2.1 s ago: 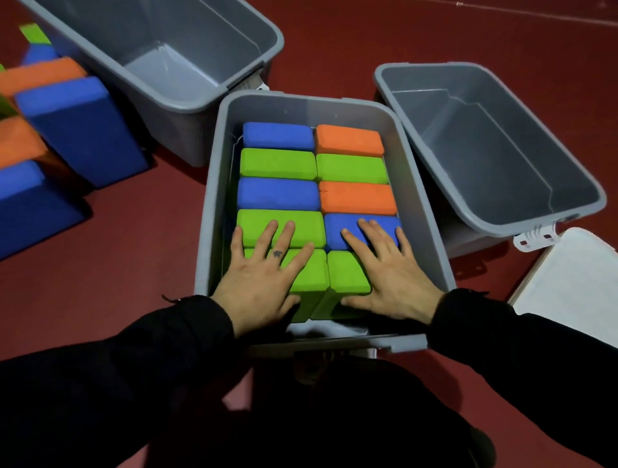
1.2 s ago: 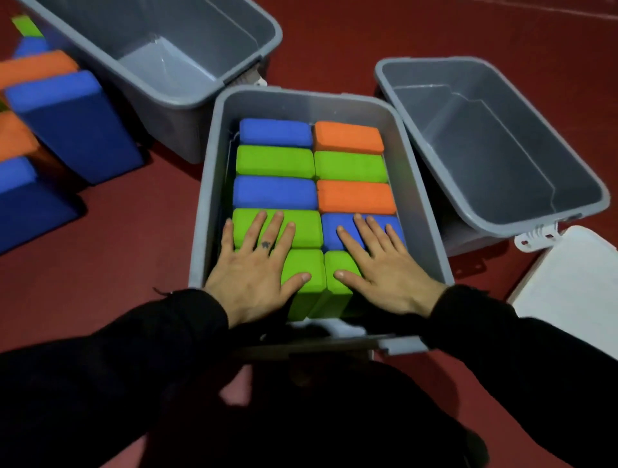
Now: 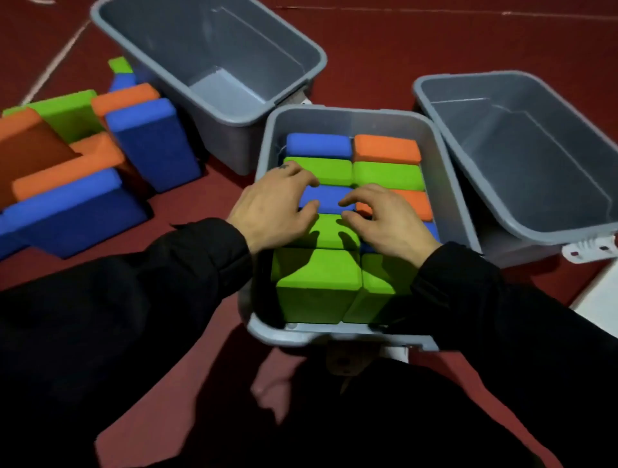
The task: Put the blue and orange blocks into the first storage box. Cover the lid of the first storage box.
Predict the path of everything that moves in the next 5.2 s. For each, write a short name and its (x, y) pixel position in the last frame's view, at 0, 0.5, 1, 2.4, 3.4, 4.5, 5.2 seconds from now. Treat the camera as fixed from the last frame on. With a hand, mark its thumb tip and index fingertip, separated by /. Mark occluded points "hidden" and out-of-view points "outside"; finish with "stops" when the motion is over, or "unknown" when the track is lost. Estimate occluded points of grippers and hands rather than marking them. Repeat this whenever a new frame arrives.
gray storage box: (355, 227) (355, 227) (355, 227) (355, 227) (355, 227) (339, 320) (345, 292)
white box lid: (601, 299) (601, 299) outside outside (350, 231) (360, 219) (361, 188)
left hand: (315, 203)/(312, 188) (528, 214)/(529, 194) (552, 290)/(554, 275) (312, 90)/(316, 122) (276, 243)/(267, 258) (336, 275)/(346, 310) (217, 183)/(195, 189)
right hand: (343, 214)/(340, 206) (561, 218)/(548, 214) (555, 342)/(557, 349) outside (471, 263)/(475, 264) (480, 222)/(506, 203) (472, 205)/(464, 219)

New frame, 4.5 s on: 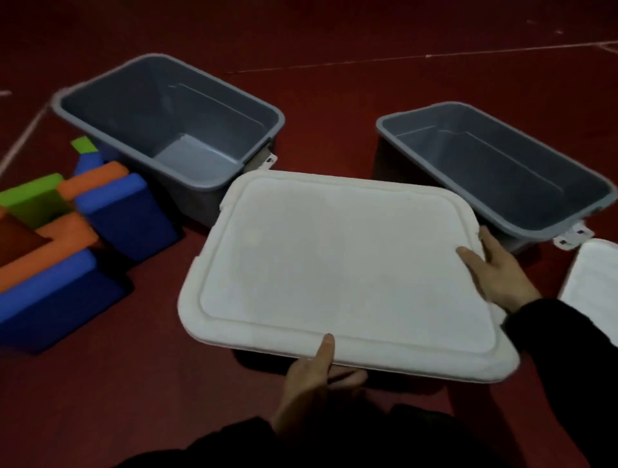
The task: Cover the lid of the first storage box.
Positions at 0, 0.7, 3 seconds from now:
gray storage box: (343, 367) (344, 335) (372, 222)
white box lid: (348, 270) (343, 242) (436, 130)
gray storage box: (492, 176) (492, 176) outside
left hand: (334, 329)/(350, 362) (202, 255)/(179, 262) (466, 216)/(447, 187)
right hand: (457, 249)/(475, 227) (446, 234)/(441, 246) outside

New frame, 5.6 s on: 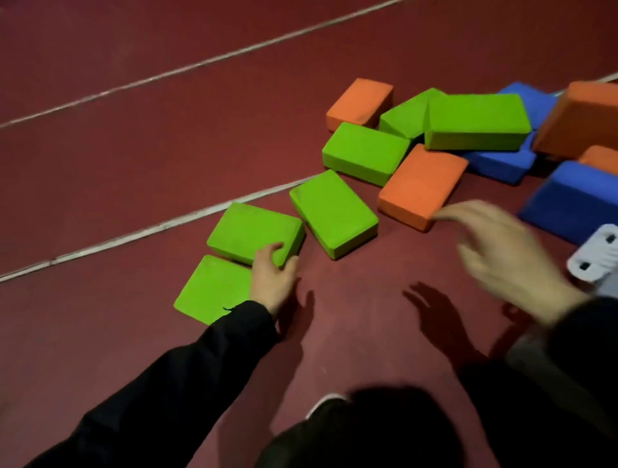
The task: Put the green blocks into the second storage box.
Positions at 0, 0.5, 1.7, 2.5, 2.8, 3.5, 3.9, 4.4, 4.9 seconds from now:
gray storage box: (594, 299) (594, 299) (594, 299) (594, 299) (594, 299) (594, 299) (594, 299) outside (611, 348)
green foam block: (214, 290) (232, 297) outside outside outside outside outside stops
green foam block: (255, 234) (249, 227) hidden outside outside outside outside outside (569, 414)

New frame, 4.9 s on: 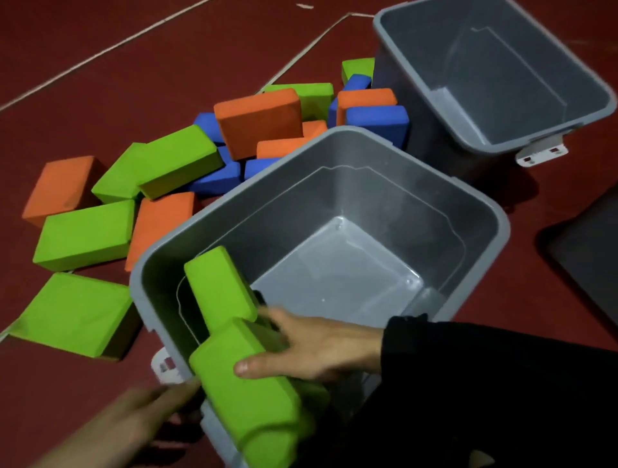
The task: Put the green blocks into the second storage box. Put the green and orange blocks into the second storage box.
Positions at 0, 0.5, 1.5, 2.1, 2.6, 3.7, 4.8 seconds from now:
gray storage box: (323, 280) (332, 270) (361, 246) stops
green foam block: (222, 288) (222, 288) (331, 311) (320, 328) (311, 327) stops
green foam block: (256, 391) (250, 368) (389, 333) (388, 337) (404, 340) stops
green foam block: (77, 315) (77, 315) (77, 315) (77, 315) (77, 315) (113, 299) (299, 157)
orange foam block: (159, 224) (159, 224) (159, 224) (159, 224) (159, 224) (153, 229) (453, 153)
left hand: (191, 380)/(202, 402) (206, 238)/(197, 232) (309, 335)/(334, 276) (341, 333)/(325, 306) (205, 265)/(210, 252) (120, 329)/(89, 336) (270, 194)/(230, 43)
right hand: (234, 369)/(250, 325) (237, 405)/(258, 316) (381, 367)/(383, 298) (376, 313)/(381, 306) (283, 281)/(285, 281) (161, 247)/(193, 256) (477, 167)/(510, 47)

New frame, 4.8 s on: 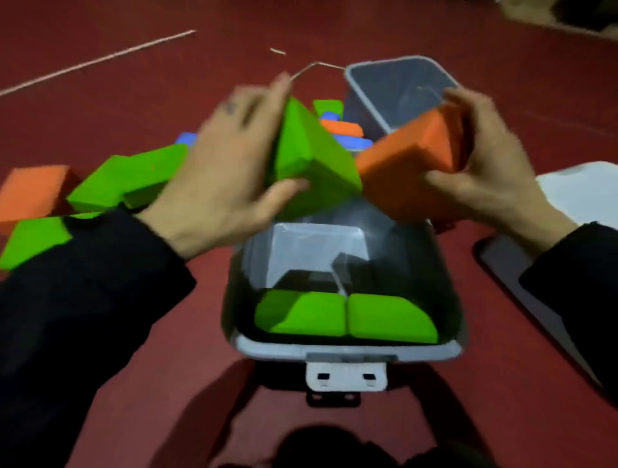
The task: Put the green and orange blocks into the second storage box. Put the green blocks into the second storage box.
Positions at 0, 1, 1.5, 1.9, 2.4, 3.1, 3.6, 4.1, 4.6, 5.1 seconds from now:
green foam block: (311, 162) (292, 272) (298, 282) stops
orange foam block: (413, 166) (375, 275) (367, 260) stops
green foam block: (39, 239) (39, 239) (39, 239) (39, 239) (53, 238) (66, 246) (85, 191) (133, 56) (313, 160) (287, 226)
green foam block: (154, 174) (154, 174) (154, 174) (154, 174) (154, 174) (155, 170) (145, 149) (339, 67) (387, 145) (365, 198)
left hand: (301, 181)/(281, 81) (341, 294)/(330, 251) (270, 217)/(260, 215) (113, 244)/(100, 241) (97, 243)/(89, 261) (104, 225)/(118, 257) unknown
right hand: (430, 172)/(444, 102) (336, 291)/(338, 253) (309, 225)/(304, 221) (218, 213)/(214, 207) (186, 199)/(190, 191) (163, 166)/(199, 166) (154, 160)/(192, 166) (346, 97)/(416, 86) (428, 170)/(428, 146) (400, 209)/(385, 183)

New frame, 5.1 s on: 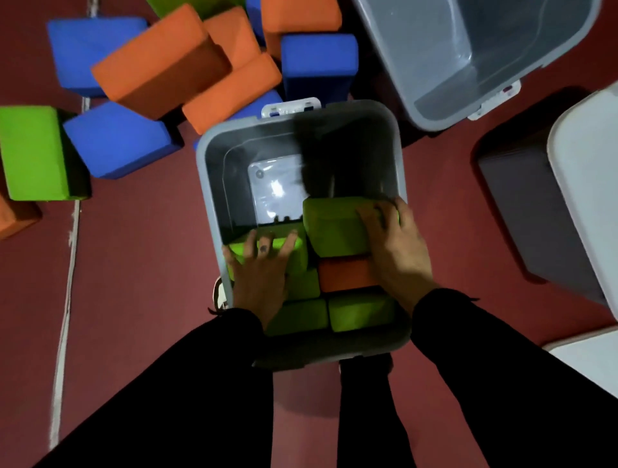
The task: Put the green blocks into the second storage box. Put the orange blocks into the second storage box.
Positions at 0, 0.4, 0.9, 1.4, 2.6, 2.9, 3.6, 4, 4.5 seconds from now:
green foam block: (268, 255) (274, 245) (278, 246) (275, 246) stops
green foam block: (343, 227) (345, 233) (340, 239) (340, 241) (353, 232) stops
orange foam block: (159, 63) (159, 63) (159, 63) (159, 63) (159, 63) (159, 63) (145, 32) outside (164, 191)
orange foam block: (300, 16) (300, 16) (300, 16) (300, 16) (300, 16) (300, 16) outside outside (418, 229)
left hand: (281, 285)/(288, 237) (288, 261)/(279, 230) (300, 275)/(283, 238) (286, 283)/(285, 242) outside outside (113, 74)/(103, 32) outside (126, 251)/(109, 160)
right hand: (377, 246)/(365, 209) (376, 246)/(371, 219) (341, 263)/(350, 228) (344, 262)/(350, 236) (68, 117)/(66, 143) (181, 37)/(186, 45) (260, 40)/outside outside (406, 303)/(512, 259)

